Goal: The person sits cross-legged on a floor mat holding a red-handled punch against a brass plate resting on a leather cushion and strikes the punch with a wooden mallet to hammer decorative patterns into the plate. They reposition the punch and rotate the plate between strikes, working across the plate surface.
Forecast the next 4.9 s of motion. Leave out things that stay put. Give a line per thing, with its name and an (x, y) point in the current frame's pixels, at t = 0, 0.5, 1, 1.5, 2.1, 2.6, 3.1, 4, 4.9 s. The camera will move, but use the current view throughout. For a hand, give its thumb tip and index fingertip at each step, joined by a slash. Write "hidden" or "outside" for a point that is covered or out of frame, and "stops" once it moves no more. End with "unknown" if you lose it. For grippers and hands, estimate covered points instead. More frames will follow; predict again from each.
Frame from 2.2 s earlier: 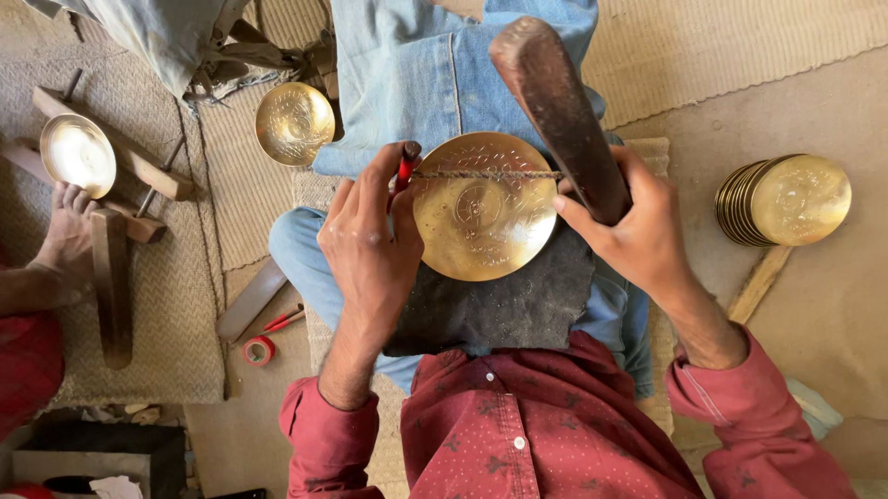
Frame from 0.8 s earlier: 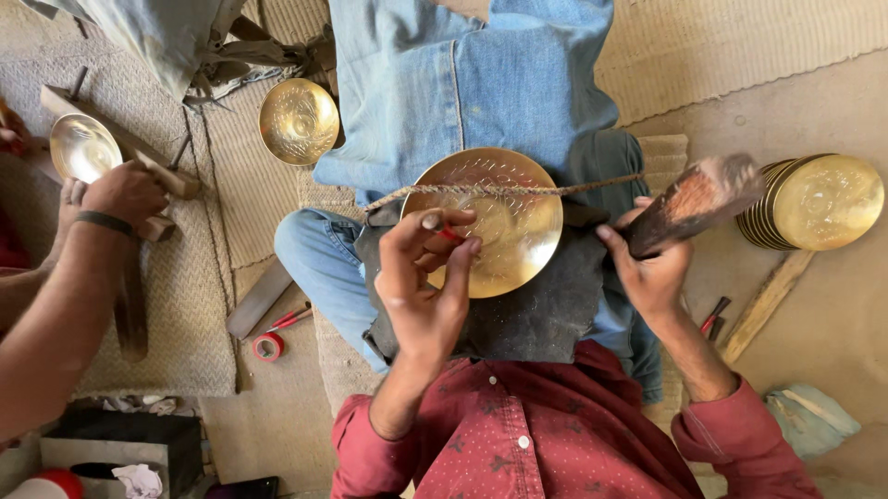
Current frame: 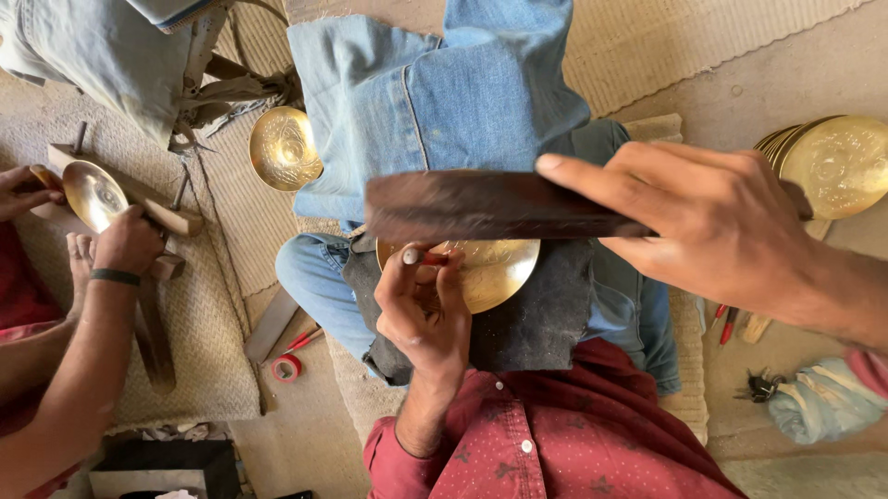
dark wooden mallet: (576, 204) (534, 209) (571, 197) (567, 196) (587, 187) (582, 180) (595, 166) (573, 189) (549, 161)
left hand: (445, 258)/(404, 249) (449, 255)/(408, 252) (448, 255)/(407, 248) (449, 254)/(412, 247) (451, 256)/(416, 244) (444, 252)/(405, 246) (451, 260)/(427, 237) (450, 256)/(426, 228) (447, 256)/(417, 233)
right hand: (601, 237)/(554, 164) (602, 208)/(487, 174) (629, 204)/(486, 172) (617, 183)/(475, 170) (620, 182)/(472, 183) (625, 178)/(472, 168) (652, 159)/(507, 140) (636, 211)/(529, 141) (627, 191)/(519, 102)

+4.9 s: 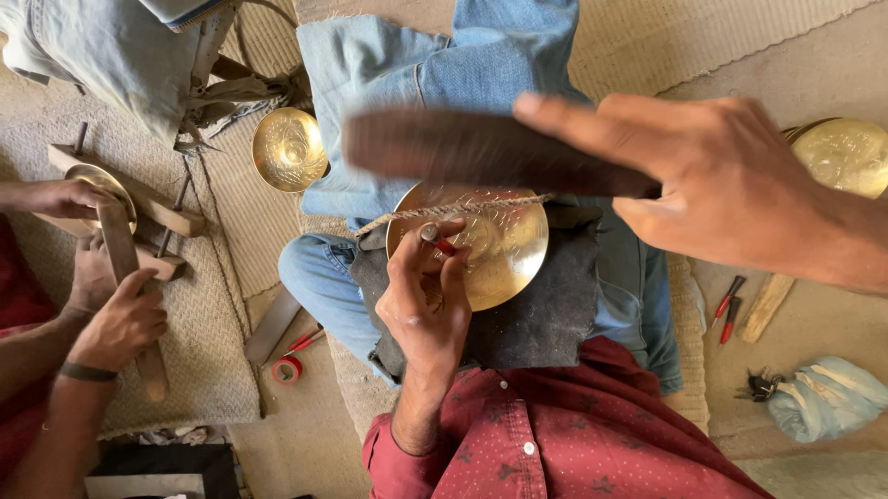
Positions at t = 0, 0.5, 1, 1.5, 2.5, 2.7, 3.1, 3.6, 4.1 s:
dark wooden mallet: (555, 159) (679, 184) (783, 144) (616, 178) (607, 201) (665, 123) (650, 183) (696, 149) (656, 108)
red-handled metal punch: (441, 243) (459, 238) (481, 236) (483, 231) (485, 234) (480, 231) (475, 240) (480, 226) (492, 227)
left hand: (451, 256)/(422, 233) (470, 255)/(449, 215) (479, 253)/(474, 216) (481, 252)/(474, 215) (476, 257)/(481, 211) (480, 249)/(471, 214) (490, 248)/(482, 228) (499, 242)/(468, 202) (500, 245)/(484, 208)
right hand: (630, 189)/(526, 101) (605, 226)/(638, 194) (687, 230)/(795, 141) (640, 233)/(627, 153) (650, 223)/(611, 170) (658, 215)/(684, 112) (635, 228)/(669, 184) (652, 237)/(692, 191) (643, 209)/(653, 128)

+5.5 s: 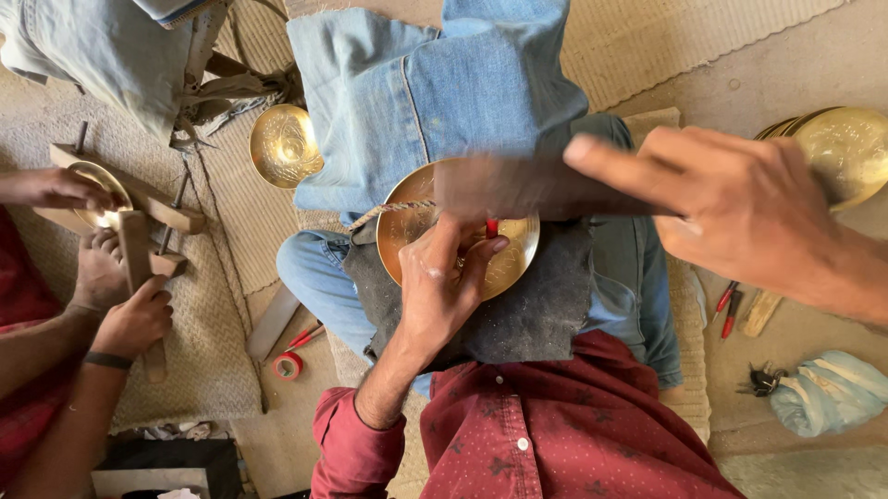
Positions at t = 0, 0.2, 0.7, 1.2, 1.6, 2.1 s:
dark wooden mallet: (610, 187) (611, 116) (611, 195) (589, 136) (595, 148) (622, 191)
left hand: (495, 241)/(481, 218) (495, 237)/(479, 200) (493, 240)/(472, 217) (492, 242)/(477, 206) (492, 241)/(479, 203) (486, 242)/(474, 215)
right hand: (668, 203)/(583, 143) (653, 198)/(650, 86) (652, 204)/(577, 162) (644, 207)/(622, 100) (654, 213)/(623, 110) (675, 198)/(584, 155)

